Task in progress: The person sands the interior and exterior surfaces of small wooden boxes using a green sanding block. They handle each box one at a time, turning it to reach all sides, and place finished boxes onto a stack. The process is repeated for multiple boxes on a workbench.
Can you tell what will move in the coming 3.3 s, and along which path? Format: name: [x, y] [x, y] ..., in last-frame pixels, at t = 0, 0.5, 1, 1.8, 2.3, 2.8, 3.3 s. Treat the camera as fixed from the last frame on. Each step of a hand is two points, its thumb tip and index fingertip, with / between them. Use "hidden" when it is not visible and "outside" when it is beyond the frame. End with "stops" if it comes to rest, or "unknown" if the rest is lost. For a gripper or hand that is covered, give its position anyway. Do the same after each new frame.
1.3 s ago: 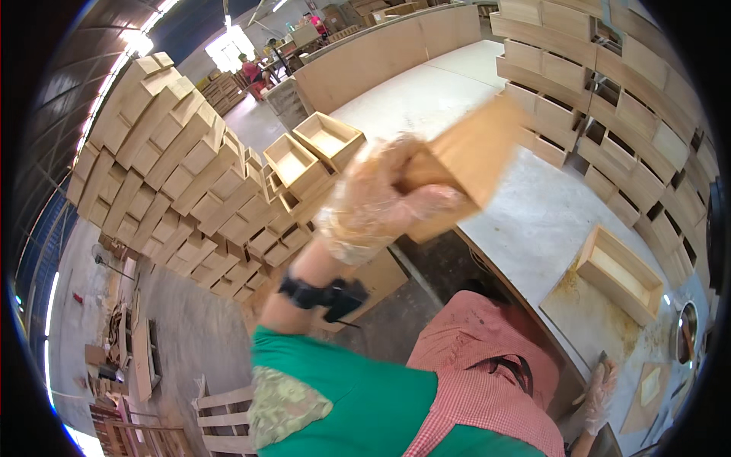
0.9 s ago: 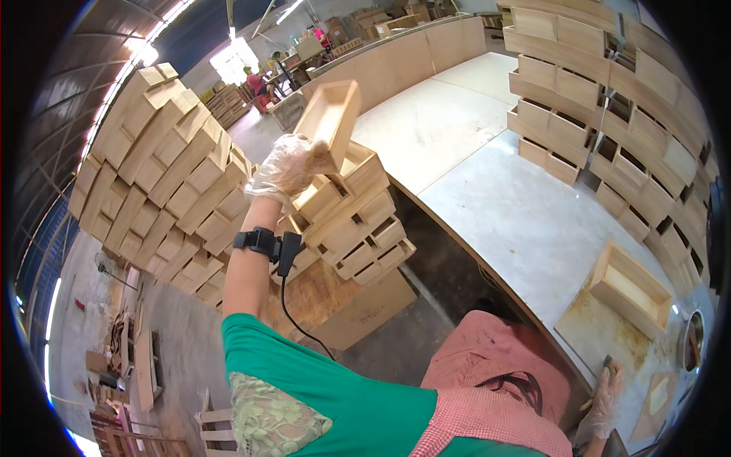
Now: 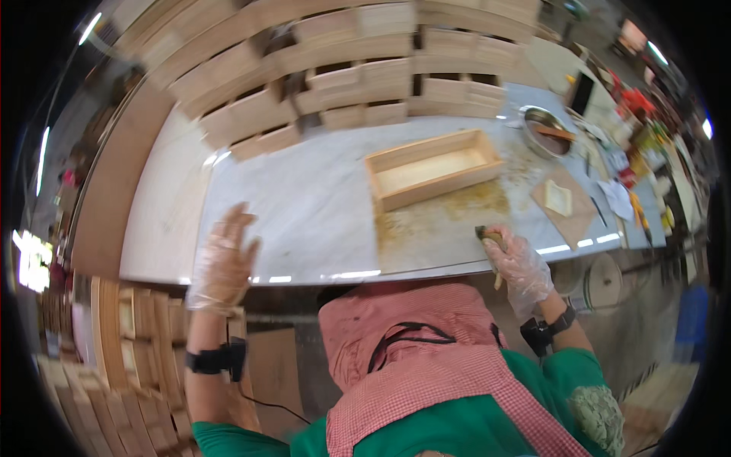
small wooden box: [434, 168] [428, 173] [435, 175] [434, 199] [442, 193] [445, 192] [450, 189]
small dark green sanding tool: [487, 239] [556, 140] [540, 132] [478, 145] [489, 134] [446, 172] [425, 180]
left hand: [249, 245]/[243, 222] [369, 217]/[381, 198] [382, 231]/[383, 209] [425, 252]/[399, 215] [426, 248]/[401, 217] stops
right hand: [491, 243]/[491, 233] [554, 144]/[553, 139] [547, 144]/[547, 138] [482, 165]/[480, 157] [480, 151]/[481, 142] [446, 193]/[444, 183] [422, 206]/[416, 194]

